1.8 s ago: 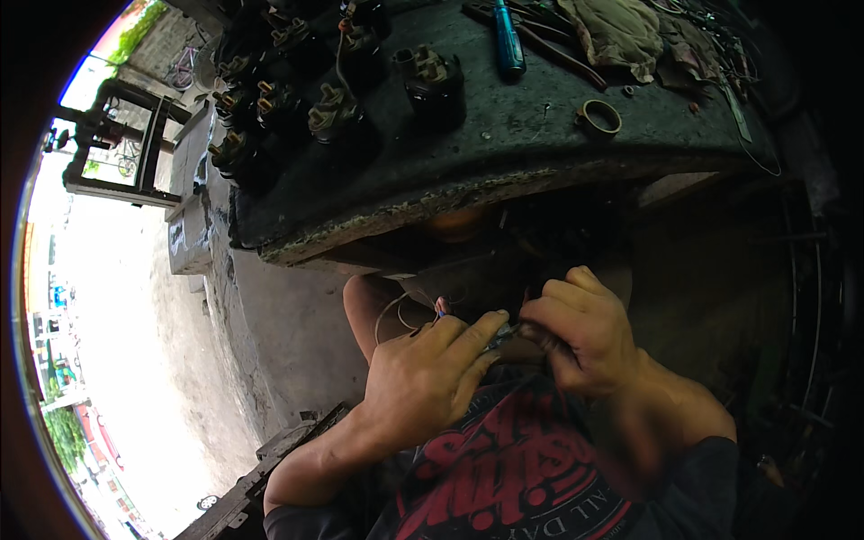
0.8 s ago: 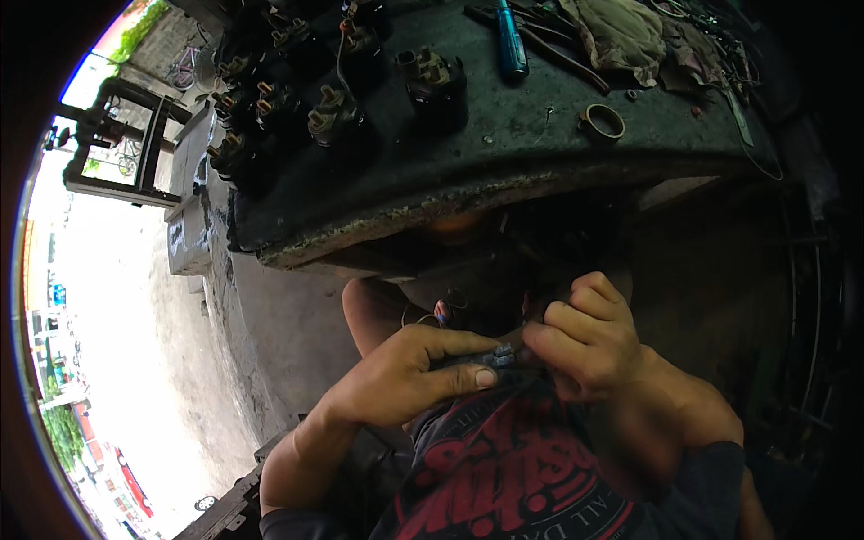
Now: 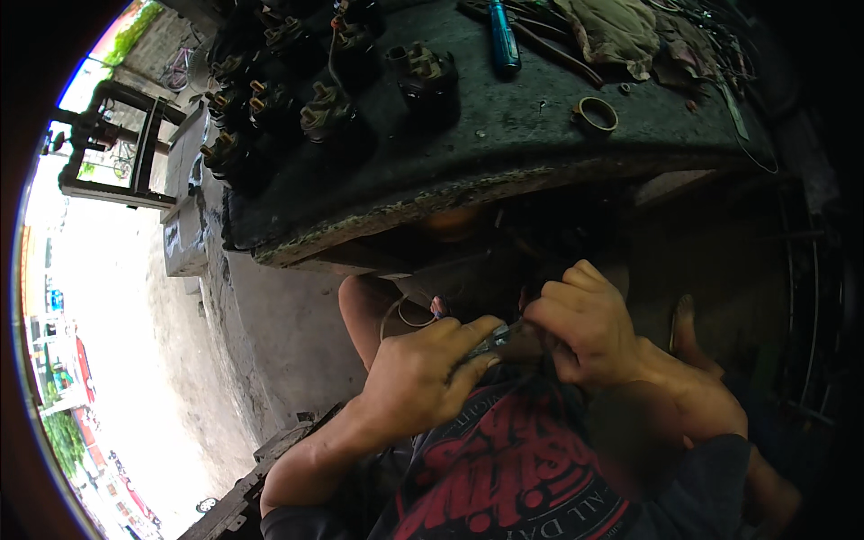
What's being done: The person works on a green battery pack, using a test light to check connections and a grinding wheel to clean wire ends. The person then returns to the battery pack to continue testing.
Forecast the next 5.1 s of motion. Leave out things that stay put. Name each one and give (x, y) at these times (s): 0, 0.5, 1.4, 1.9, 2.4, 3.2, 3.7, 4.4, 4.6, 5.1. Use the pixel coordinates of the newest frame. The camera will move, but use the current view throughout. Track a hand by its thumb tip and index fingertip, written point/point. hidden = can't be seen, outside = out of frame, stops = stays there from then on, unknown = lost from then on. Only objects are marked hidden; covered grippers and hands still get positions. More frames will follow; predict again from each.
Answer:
test light with clear bulb and wire: (490, 342) (462, 356) (459, 415) (459, 395) (456, 352) (462, 356) (477, 346) (488, 360) (487, 368) (470, 397)
thin metal pick with dark handle: (520, 323) (546, 321) (545, 352) (541, 351) (540, 355) (530, 354) (529, 346) (544, 324) (545, 324) (554, 321)
left hand: (486, 364)/(493, 320) (467, 382)/(472, 338) (463, 445)/(481, 398) (468, 436)/(473, 383) (462, 379)/(468, 347) (490, 385)/(487, 357) (487, 386)/(486, 319) (487, 401)/(496, 331) (482, 409)/(507, 345) (466, 423)/(508, 385)
right hand: (550, 328)/(547, 323) (559, 320)/(565, 306) (550, 354)/(561, 334) (550, 354)/(559, 331) (545, 361)/(547, 339) (534, 364)/(542, 341) (536, 353)/(542, 331) (551, 335)/(558, 310) (551, 335)/(558, 310) (559, 331)/(568, 308)

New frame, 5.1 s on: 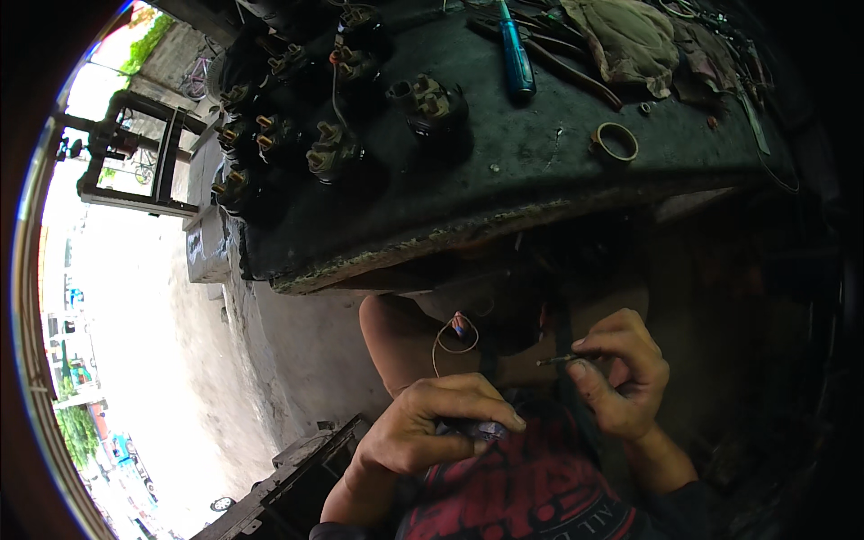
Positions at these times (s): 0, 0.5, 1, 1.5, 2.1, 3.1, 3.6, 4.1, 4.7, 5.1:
test light with clear bulb and wire: (479, 431) (483, 428) (489, 382) (492, 367) (509, 371) (515, 381) (516, 382) (504, 381) (472, 344) (437, 349)
thin metal pick with dark handle: (566, 358) (568, 352) (565, 354) (555, 361) (561, 366) (556, 368) (557, 368) (569, 364) (592, 347) (549, 359)
left hand: (475, 454)/(517, 421) (481, 450)/(515, 419) (496, 411)/(511, 367) (527, 383)/(525, 355) (519, 383)/(519, 339) (530, 399)/(526, 362) (530, 400)/(527, 365) (516, 397)/(520, 366) (519, 375)/(519, 331) (490, 355)/(490, 352)
right hand: (571, 368)/(580, 346) (572, 364)/(582, 343) (570, 365)/(579, 344) (566, 371)/(571, 349) (570, 372)/(578, 358) (571, 374)/(568, 355) (567, 376)/(571, 358) (582, 366)/(586, 351) (595, 361)/(607, 343) (553, 382)/(563, 328)

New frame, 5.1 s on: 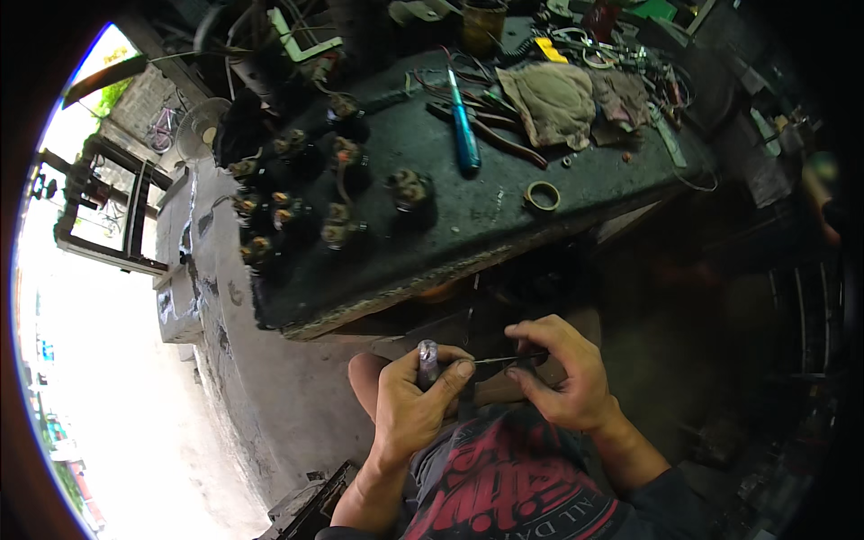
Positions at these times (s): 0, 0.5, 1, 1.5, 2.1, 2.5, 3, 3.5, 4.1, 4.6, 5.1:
test light with clear bulb and wire: (428, 363) (208, 420) (126, 364) (103, 333) (93, 251) (91, 238) (110, 186) (135, 138) (149, 103) (153, 91) (159, 89)
thin metal pick with dark handle: (510, 358) (266, 478) (150, 438) (109, 345) (101, 236) (104, 180) (130, 171) (148, 113) (154, 95) (160, 84) (164, 83)
left hand: (468, 361)/(467, 361) (231, 449)/(247, 436) (125, 381)/(148, 383) (98, 337)/(111, 344) (92, 243)/(98, 251) (90, 229)/(96, 229) (112, 181)/(116, 182) (135, 135)/(137, 137) (149, 99)/(152, 100) (156, 87)/(158, 88) (161, 85)/(162, 86)
right hand: (517, 375)/(515, 334) outside/(266, 493) (157, 454)/(149, 441) (108, 348)/(111, 342) (99, 235)/(102, 236) (103, 182)/(104, 182) (129, 172)/(131, 172) (147, 113)/(148, 113) (153, 95)/(154, 95) (174, 77)/(178, 73) (171, 77)/(175, 73)

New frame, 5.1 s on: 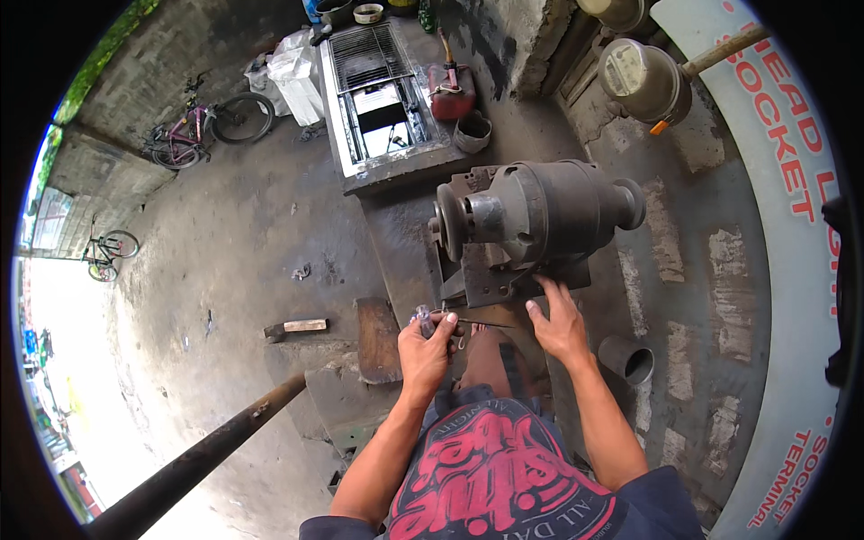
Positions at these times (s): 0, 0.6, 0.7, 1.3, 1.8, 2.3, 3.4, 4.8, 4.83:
test light with clear bulb and wire: (425, 323) (433, 286) (435, 285) (427, 281) (430, 281) (435, 278) (429, 276) (417, 276) (417, 275)
thin metal pick with dark handle: (486, 323) (479, 277) (479, 277) (469, 268) (473, 270) (479, 271) (474, 268) (465, 273) (465, 273)
left hand: (454, 316)/(456, 322) (448, 273)/(460, 278) (448, 270)/(461, 276) (439, 266)/(450, 272) (445, 265)/(455, 270) (451, 266)/(459, 270) (445, 265)/(455, 269) (437, 266)/(444, 271) (435, 266)/(442, 272)
right hand: (529, 305)/(535, 277) (486, 281)/(486, 278) (487, 279)/(487, 277) (477, 269)/(478, 269) (482, 271)/(481, 272) (487, 272)/(487, 266) (479, 269)/(478, 269) stops

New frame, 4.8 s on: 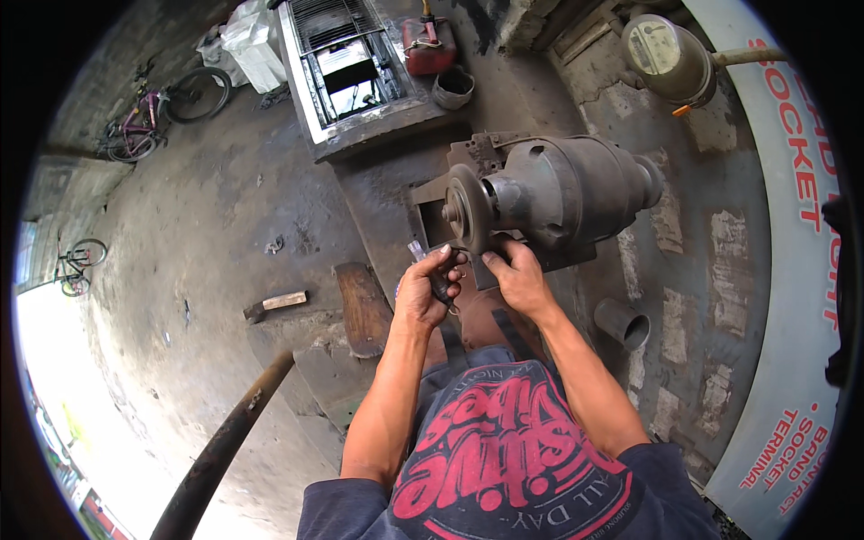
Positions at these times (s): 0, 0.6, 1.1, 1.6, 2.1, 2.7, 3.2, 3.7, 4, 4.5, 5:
test light with clear bulb and wire: (423, 256) (429, 249) (438, 251) (453, 261) (448, 261) (452, 262) (448, 272) (450, 271) (452, 272) (561, 278) (623, 260)
thin metal pick with dark handle: (477, 251) (485, 248) (489, 249) (490, 254) (484, 263) (492, 260) (483, 264) (481, 258) (484, 258) (593, 283) (640, 223)
left hand: (443, 246)/(450, 250) (452, 241)/(460, 245) (458, 244)/(467, 246) (476, 252)/(481, 254) (473, 251)/(479, 255) (485, 256)/(490, 262) (478, 264)/(483, 268) (474, 260)/(486, 264) (477, 260)/(490, 262) (590, 284)/(592, 286) (631, 225)/(635, 233)
right hand: (488, 252)/(484, 248) (496, 248)/(491, 247) (500, 248)/(495, 251) (497, 252)/(494, 265) (493, 259)/(486, 274) (504, 265)/(497, 280) (497, 271)/(491, 290) (490, 272)/(486, 282) (490, 274)/(489, 278) (596, 298)/(585, 296) (641, 232)/(638, 230)

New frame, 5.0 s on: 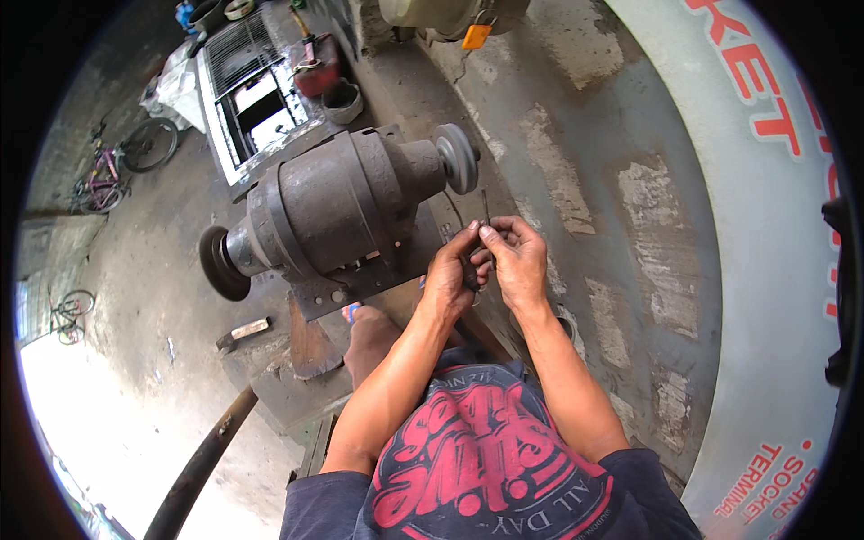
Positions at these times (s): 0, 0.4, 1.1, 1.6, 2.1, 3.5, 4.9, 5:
test light with clear bulb and wire: (467, 270) (452, 259) (439, 234) (440, 232) (438, 233) (439, 228) (444, 221) (451, 220)
left hand: (472, 223)/(484, 231) (461, 220)/(472, 232) (461, 218)/(472, 234) (465, 217)/(475, 231) (466, 220)/(475, 229) (467, 221)/(473, 228) (474, 207)/(477, 208) (478, 208)/(482, 209)
right hand: (486, 229)/(486, 227) (476, 225)/(477, 227) (476, 221)/(471, 222) (479, 219)/(473, 217) (481, 220)/(470, 221) (479, 230)/(476, 237) (491, 206)/(491, 205) (496, 206)/(496, 205)

